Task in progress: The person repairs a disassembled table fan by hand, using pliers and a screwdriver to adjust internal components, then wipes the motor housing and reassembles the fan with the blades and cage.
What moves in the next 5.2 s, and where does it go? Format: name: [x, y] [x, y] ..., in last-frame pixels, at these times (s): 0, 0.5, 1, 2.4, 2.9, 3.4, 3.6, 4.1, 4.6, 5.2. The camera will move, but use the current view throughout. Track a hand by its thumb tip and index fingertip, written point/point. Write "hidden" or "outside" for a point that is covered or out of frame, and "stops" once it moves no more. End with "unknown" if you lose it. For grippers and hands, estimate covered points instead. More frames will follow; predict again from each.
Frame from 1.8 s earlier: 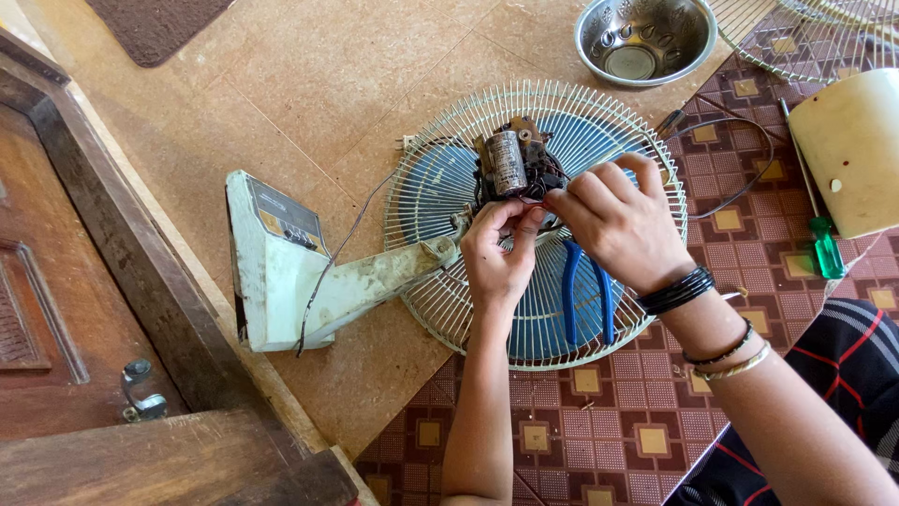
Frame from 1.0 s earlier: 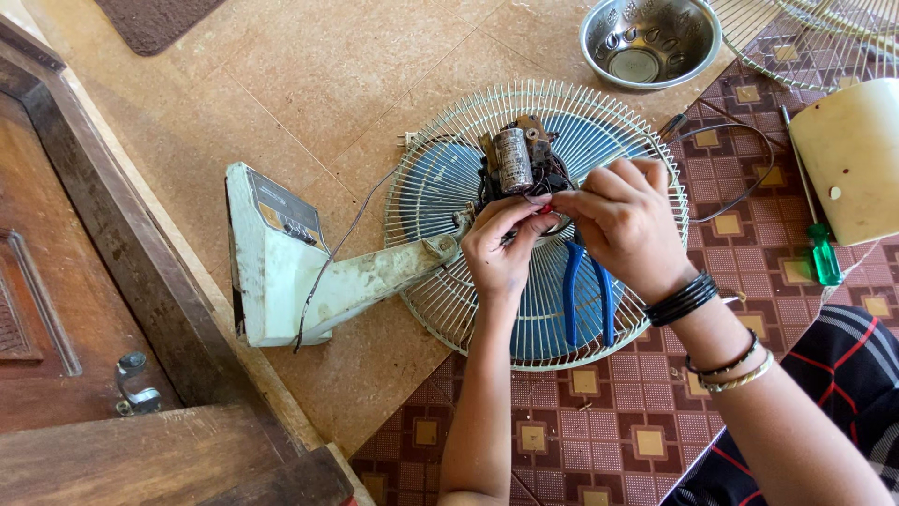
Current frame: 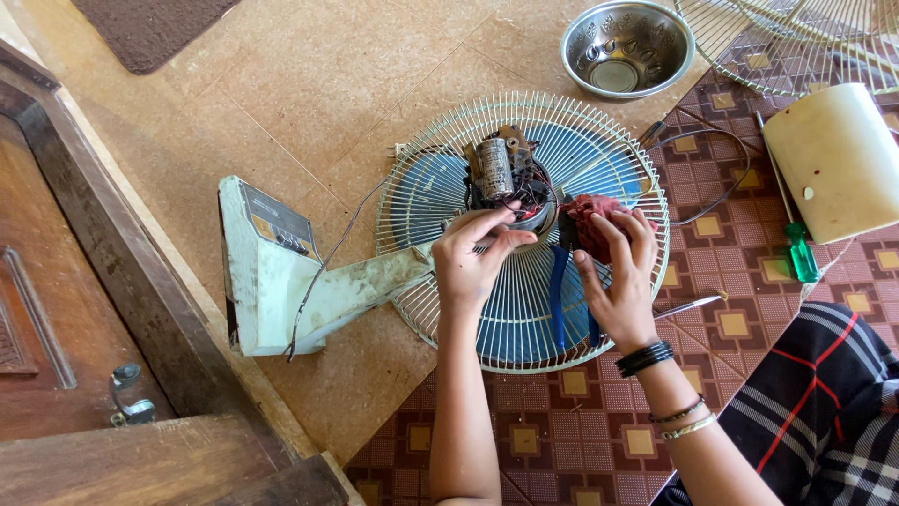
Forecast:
red cloth rag: [593, 222] [611, 241] [648, 231] [612, 247] [612, 247] [612, 247] [612, 247] [612, 247] [612, 247] [664, 253]
silver cylindrical capacitor: [493, 169] [493, 169] [493, 169] [490, 165] [483, 147] [472, 152] [471, 153] [467, 159] stops
left hand: [528, 231]/[515, 208] [614, 299]/[598, 239] [615, 258]/[630, 241] [475, 214]/[440, 170] [481, 213]/[444, 168] [481, 211]/[457, 169] [484, 209]/[459, 171] [480, 203]/[454, 183] [477, 193]/[457, 178] [632, 302]/[620, 262]
right hand: [576, 252]/[596, 215] [615, 254]/[619, 232] [650, 257]/[652, 238] [497, 208]/[486, 129] [487, 180]/[483, 112] [476, 193]/[468, 134] [480, 186]/[469, 131] [473, 192]/[462, 137] [514, 157]/[505, 100] [680, 235]/[662, 215]

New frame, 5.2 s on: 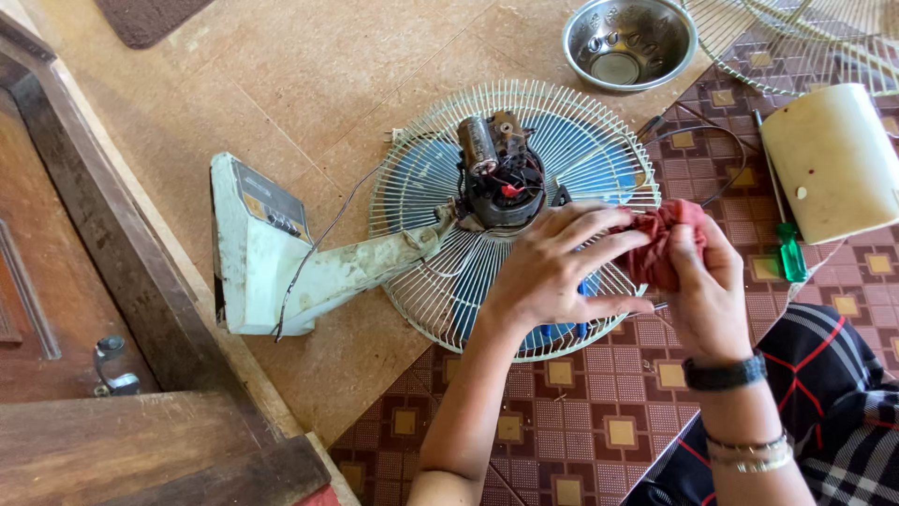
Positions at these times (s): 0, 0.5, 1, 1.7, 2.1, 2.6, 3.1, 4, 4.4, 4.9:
red cloth rag: [663, 243] [664, 266] [590, 222] [626, 201] stops
thin small brush: [664, 297] [664, 297] [664, 297] [664, 297] [664, 297] [664, 297] [668, 314] [674, 341] [705, 329] [705, 251]
left hand: [629, 291]/[620, 251] [618, 260]/[636, 263] [470, 231]/[475, 220] [444, 199]/[422, 211] [417, 201]/[404, 228] [415, 197]/[403, 230] [529, 219]/[519, 233] [592, 256]/[580, 252] [588, 264]/[575, 261] [572, 267]/[556, 254]
right hand: [680, 229]/[663, 209] [658, 262]/[662, 239] [586, 224]/[603, 205] [545, 205]/[554, 207] [548, 199]/[557, 201] [551, 198]/[559, 200] [664, 272]/[649, 251] [659, 331]/[683, 317] [676, 347]/[699, 350] [670, 285]/[692, 301]

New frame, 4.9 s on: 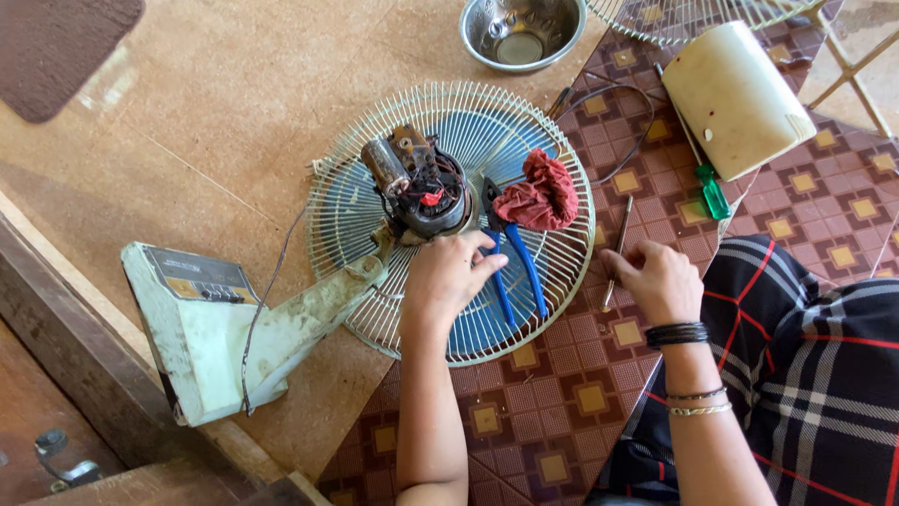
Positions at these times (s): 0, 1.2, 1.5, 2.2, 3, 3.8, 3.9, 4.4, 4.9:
red cloth rag: [539, 195] [561, 201] [573, 252] [550, 200] stops
long screwdriver with dark brown handle: [558, 103] [558, 103] [558, 103] [550, 117] [584, 103] [529, 229] [521, 240] [501, 266] [500, 259]
left hand: [506, 259]/[490, 249] [542, 240]/[557, 190] [561, 244]/[580, 215] [545, 213]/[530, 179] [541, 209]/[525, 180] [502, 213]/[518, 196] [498, 209]/[511, 195] [478, 223]/[482, 237] [469, 224]/[476, 227]
right hand: [604, 254]/[629, 264] [558, 220]/[566, 210] [599, 213]/[573, 235] [572, 113]/[547, 100] [601, 115]/[598, 96] [541, 262]/[546, 237] [533, 279]/[541, 251] [511, 293]/[517, 275] [518, 290]/[524, 279]

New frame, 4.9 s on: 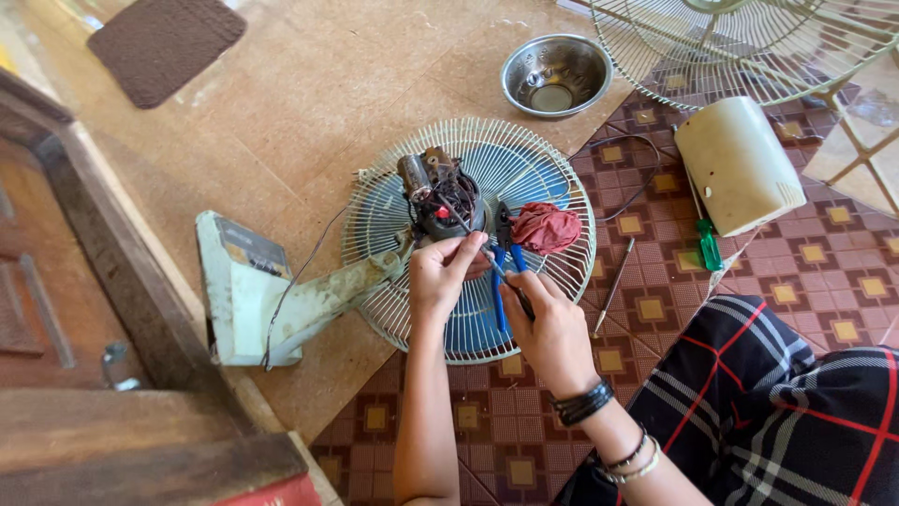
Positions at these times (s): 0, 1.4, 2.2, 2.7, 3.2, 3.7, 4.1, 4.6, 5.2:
long screwdriver with dark brown handle: [494, 264] [533, 276] [526, 288] [515, 277] [508, 272] [489, 282] [485, 282] [485, 284] [480, 289]
left hand: [476, 234]/[485, 238] [502, 234]/[505, 236] [492, 237]/[497, 231] [492, 237]/[499, 231] [489, 236]/[496, 230] [476, 243]/[484, 234] stops
right hand: [505, 291]/[512, 283] [530, 294]/[541, 288] [535, 284]/[528, 298] [516, 301]/[533, 291] [506, 299]/[527, 293] [487, 299]/[497, 301] [476, 308]/[493, 299] [475, 309]/[491, 306] [467, 305]/[481, 308]

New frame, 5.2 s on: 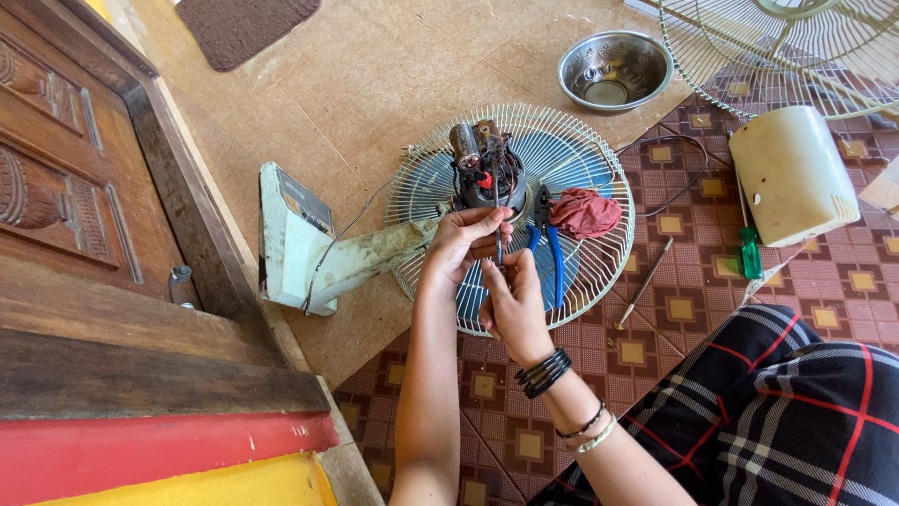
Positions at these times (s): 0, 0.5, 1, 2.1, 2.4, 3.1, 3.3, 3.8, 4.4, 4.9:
long screwdriver with dark brown handle: [499, 247] [510, 237] [533, 228] [538, 231] [538, 230] [544, 226] [547, 226] [539, 232] [515, 247] [620, 178]
left hand: [497, 214]/[507, 211] [499, 211]/[508, 204] [515, 203]/[520, 199] [523, 208]/[523, 208] [523, 208]/[525, 208] [528, 206]/[530, 204] [529, 205]/[531, 203] [523, 209]/[529, 199] [505, 212]/[510, 211] [549, 229]/[538, 223]
right hand: [485, 264]/[498, 269] [520, 251]/[509, 262] [556, 231]/[533, 242] [546, 255]/[552, 252] [545, 255]/[554, 249] [554, 252]/[561, 240] [556, 247]/[561, 237] [551, 251]/[545, 250] [535, 257]/[511, 261] [618, 212]/[633, 202]

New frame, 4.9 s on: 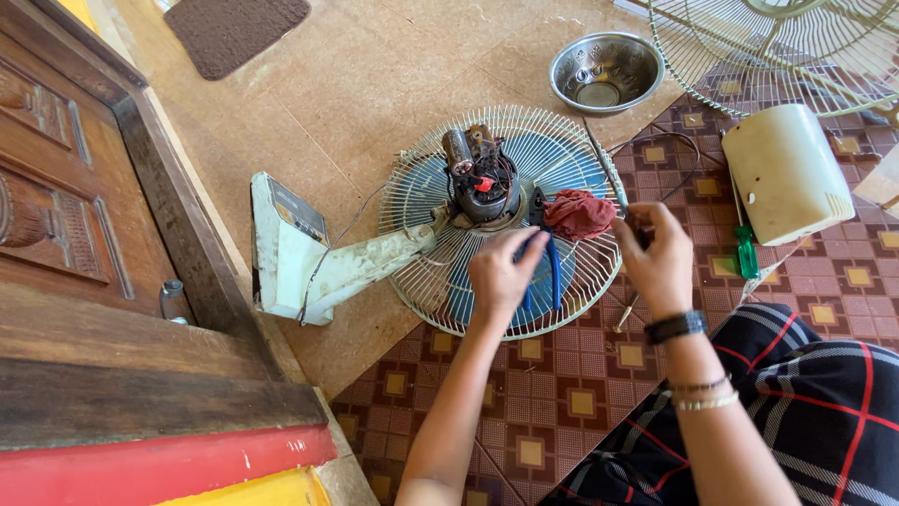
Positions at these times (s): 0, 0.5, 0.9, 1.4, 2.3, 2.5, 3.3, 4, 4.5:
red cloth rag: [579, 214] [575, 211] [581, 207] [615, 184] [653, 176] stops
long screwdriver with dark brown handle: [615, 186] [585, 190] [588, 187] [656, 203] [668, 147] stops
cream plastic motor cover: [787, 174] [787, 174] [787, 174] [787, 174] [787, 174] [776, 171] [673, 132] [828, 89] [817, 115]
left hand: [545, 237]/[534, 230] [575, 237]/[569, 217] [561, 227]/[571, 212] [605, 217]/[595, 193] [760, 166]/[724, 125] [802, 151]/[738, 119] [672, 108]/[610, 120] [767, 171]/[738, 156] [861, 165]/[777, 57]
right hand: [614, 220]/[628, 209] [607, 239]/[593, 198] [613, 226]/[599, 204] [640, 207]/[636, 179] [779, 131]/[814, 115] [798, 154]/[861, 141] [778, 192]/[793, 43] [865, 63]/outside [825, 131]/outside

